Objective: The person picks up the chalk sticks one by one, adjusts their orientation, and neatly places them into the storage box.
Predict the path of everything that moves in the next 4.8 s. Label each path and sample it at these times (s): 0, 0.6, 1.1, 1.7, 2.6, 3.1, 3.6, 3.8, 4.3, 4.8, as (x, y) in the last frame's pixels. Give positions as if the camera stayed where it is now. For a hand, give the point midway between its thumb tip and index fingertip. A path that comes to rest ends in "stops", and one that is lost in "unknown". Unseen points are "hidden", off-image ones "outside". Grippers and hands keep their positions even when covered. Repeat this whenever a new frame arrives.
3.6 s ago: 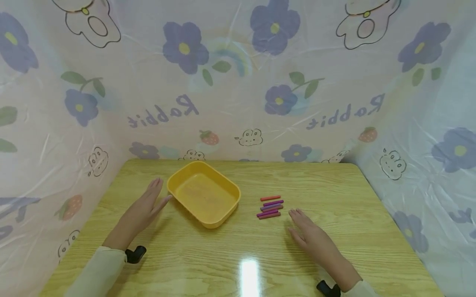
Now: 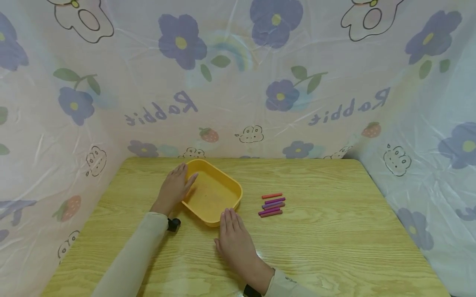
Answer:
right hand: (220, 229) (223, 230) (228, 228) (231, 225) (237, 221) unknown

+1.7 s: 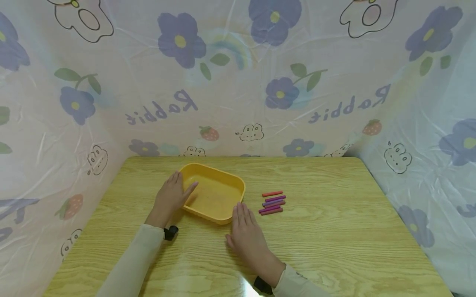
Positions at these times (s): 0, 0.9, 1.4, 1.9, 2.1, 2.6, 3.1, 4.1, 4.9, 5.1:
yellow plastic storage box: (210, 193) (210, 194) (209, 194) (208, 196) (209, 196) (208, 197) (208, 197) (210, 200) stops
left hand: (189, 179) (187, 185) (186, 188) (185, 192) (185, 194) (185, 197) (184, 199) (185, 199) (186, 203) (187, 204)

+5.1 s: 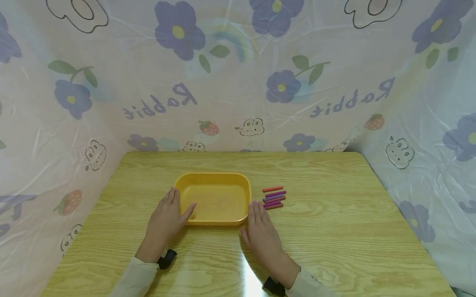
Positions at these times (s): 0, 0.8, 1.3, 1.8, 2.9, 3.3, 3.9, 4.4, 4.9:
left hand: (186, 200) (187, 204) (186, 206) (184, 207) (185, 213) unknown

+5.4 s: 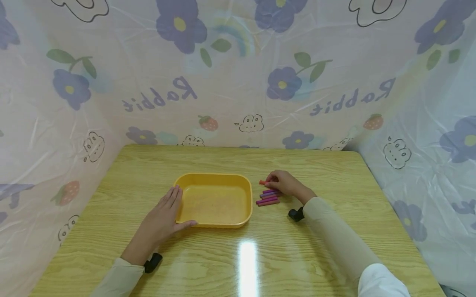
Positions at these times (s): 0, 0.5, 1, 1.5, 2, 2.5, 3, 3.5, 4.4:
red chalk stick: (269, 184) (268, 175) (268, 172) (261, 175) (253, 179) (244, 183) (235, 186) (229, 184) (212, 190)
right hand: (268, 185) (268, 176) (269, 171) (262, 172) (253, 177) (244, 181) (235, 185) (229, 183) (211, 189)

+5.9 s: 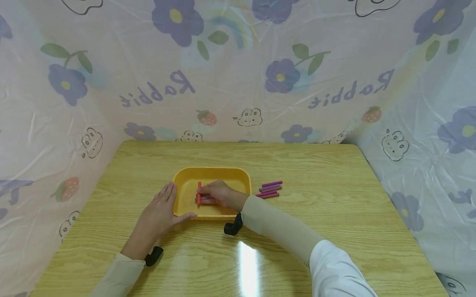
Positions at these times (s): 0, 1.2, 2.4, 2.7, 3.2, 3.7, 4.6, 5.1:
red chalk stick: (199, 194) (199, 196) (184, 199) stops
right hand: (198, 192) (198, 194) (199, 193) (196, 191) (200, 185) (226, 172) (268, 174) (272, 182)

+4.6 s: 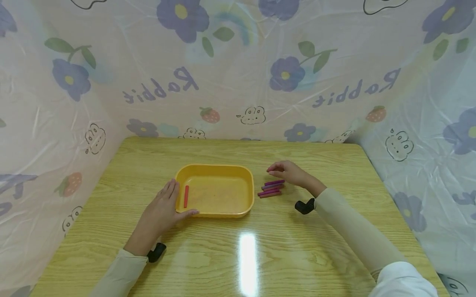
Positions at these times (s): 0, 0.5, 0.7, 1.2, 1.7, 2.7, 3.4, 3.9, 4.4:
purple chalk stick: (274, 182) (274, 182) (274, 182) (272, 182) (270, 181) (269, 179) (270, 171) (270, 168) (269, 167)
right hand: (271, 173) (274, 181) (274, 182) (273, 182) (270, 182) (269, 181) (270, 172) (270, 168) (271, 166)

